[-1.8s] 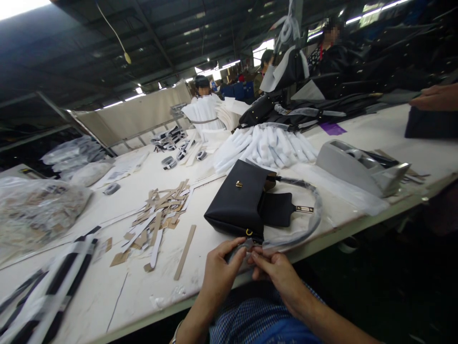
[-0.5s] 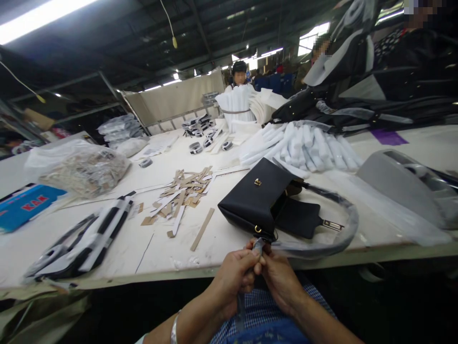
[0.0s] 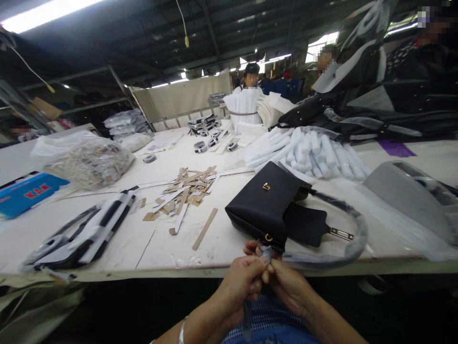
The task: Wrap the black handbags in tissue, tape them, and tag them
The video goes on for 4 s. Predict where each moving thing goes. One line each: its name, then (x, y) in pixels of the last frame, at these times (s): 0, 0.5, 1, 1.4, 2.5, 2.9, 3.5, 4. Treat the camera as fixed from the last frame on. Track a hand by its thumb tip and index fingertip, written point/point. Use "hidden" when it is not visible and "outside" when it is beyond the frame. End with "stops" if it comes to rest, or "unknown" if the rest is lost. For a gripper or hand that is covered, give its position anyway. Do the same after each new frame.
left hand: (269, 256)/(269, 273) (268, 261)/(269, 283) (266, 261)/(267, 285) (266, 261)/(268, 284) (267, 260)/(268, 283) (267, 258)/(267, 279) (259, 247)/(263, 261) (265, 250)/(266, 253)
right hand: (258, 251)/(249, 249) (273, 248)/(259, 246) (258, 244)/(258, 247) (261, 246)/(260, 248) (264, 248)/(263, 250) (262, 244)/(264, 249) (294, 283)/(277, 280) (322, 273)/(307, 278)

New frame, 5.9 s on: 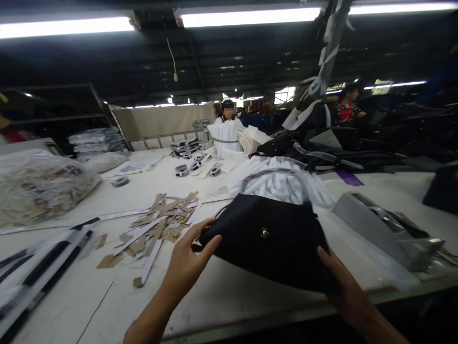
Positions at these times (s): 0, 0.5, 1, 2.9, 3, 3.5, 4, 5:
black handbag: (268, 239) (235, 248) (237, 249) hidden hidden (238, 255) stops
white tissue sheet: hidden hidden hidden (218, 171) (214, 181) (230, 244) stops
left hand: (217, 236)/(214, 221) (237, 292)/(239, 244) (219, 283)/(242, 267) unknown
right hand: (316, 251)/(306, 232) (270, 276)/(251, 238) (273, 262)/(250, 258) (225, 175)/(224, 173) (231, 183)/(225, 180) (246, 263)/(229, 249) (242, 270)/(232, 252) (250, 248)/(239, 247)

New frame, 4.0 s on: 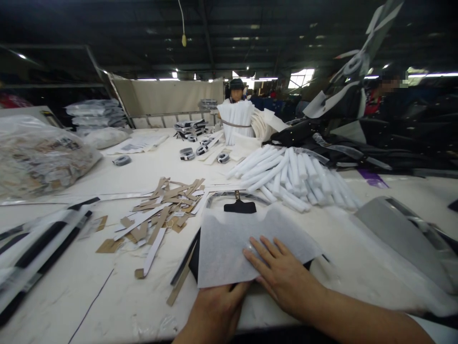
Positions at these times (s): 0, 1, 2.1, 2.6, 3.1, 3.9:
black handbag: (247, 253) (247, 253) (247, 253) (247, 253) (247, 253) (249, 239)
white tissue sheet: (247, 247) (247, 239) (248, 232) (249, 225) (246, 215) (245, 200)
left hand: (241, 294)/(254, 271) (250, 262)/(249, 244) (253, 265)/(254, 251) (250, 273)/(247, 242) (229, 245)/(234, 236) (238, 216)/(235, 218)
right hand: (255, 274)/(244, 252) (266, 251)/(253, 247) (273, 259)/(255, 253) (269, 262)/(252, 236) (272, 237)/(259, 225) (265, 213)/(262, 217)

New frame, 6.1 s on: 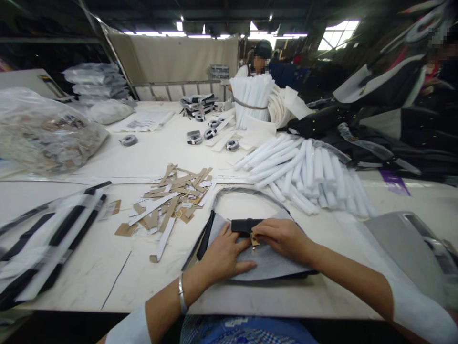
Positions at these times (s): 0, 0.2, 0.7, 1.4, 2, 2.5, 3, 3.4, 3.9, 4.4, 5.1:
flat white foam pad: hidden hidden hidden hidden hidden (233, 164) (227, 156) (238, 185) (254, 249) (254, 252) (258, 255)
left hand: (256, 267)/(257, 238) (255, 268)/(256, 239) (253, 269)/(250, 247) (254, 287)/(271, 276) (254, 282)/(261, 269) unknown
right hand: (260, 235)/(252, 234) (261, 246)/(247, 242) (264, 252)/(247, 248) (256, 252)/(252, 256) (255, 253)/(252, 252) (230, 165)/(231, 159) (230, 157)/(225, 145) (247, 207)/(233, 167) (260, 272)/(243, 244) (252, 282)/(240, 249) (255, 265)/(241, 248)

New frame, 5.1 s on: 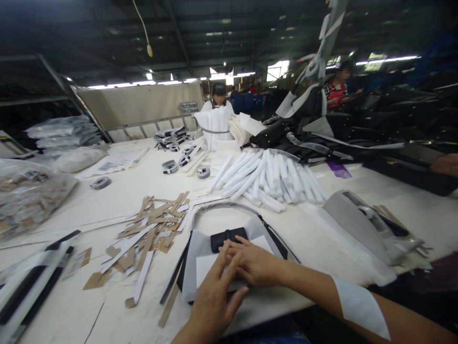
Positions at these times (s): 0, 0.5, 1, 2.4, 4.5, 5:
black handbag: (233, 262) (233, 262) (233, 262) (233, 257) (235, 248) (231, 249)
white foam roll: hidden (292, 177) (306, 213) (183, 304) stops
left hand: (239, 288)/(239, 260) (236, 278)/(245, 263) unknown
right hand: (232, 272)/(218, 260) (279, 170)/(282, 163) (319, 224)/(309, 213) (277, 277)/(269, 266) (272, 258)/(265, 248) (348, 233)/(334, 228)

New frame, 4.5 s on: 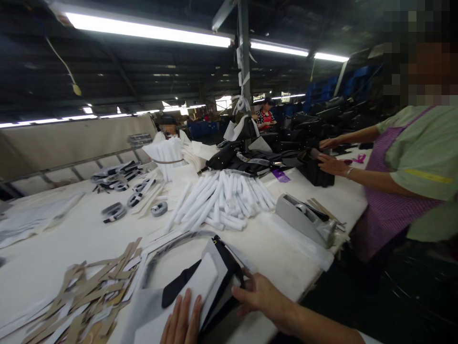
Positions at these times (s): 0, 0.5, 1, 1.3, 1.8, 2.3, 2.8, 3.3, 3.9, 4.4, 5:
black handbag: (193, 296) (191, 299) (190, 301) (188, 302) (184, 303) (186, 304) (191, 306) (188, 316) stops
white tissue sheet: hidden hidden (180, 305) (179, 307) (174, 305) (180, 305) (188, 309) (185, 318) stops
flat white foam pad: hidden hidden (179, 309) (177, 312) (169, 308) (180, 303) (192, 309) (188, 320) (189, 316) (188, 318) (190, 314)
translucent tissue strip: hidden (284, 231) (287, 242) (292, 303) (261, 286) (234, 270) (209, 256) (211, 249) (202, 231) (214, 281) (232, 311)
right hand: (232, 290)/(228, 280) (296, 232)/(286, 231) (284, 244)/(281, 247) (271, 267)/(268, 250) (225, 327)/(216, 297) unknown

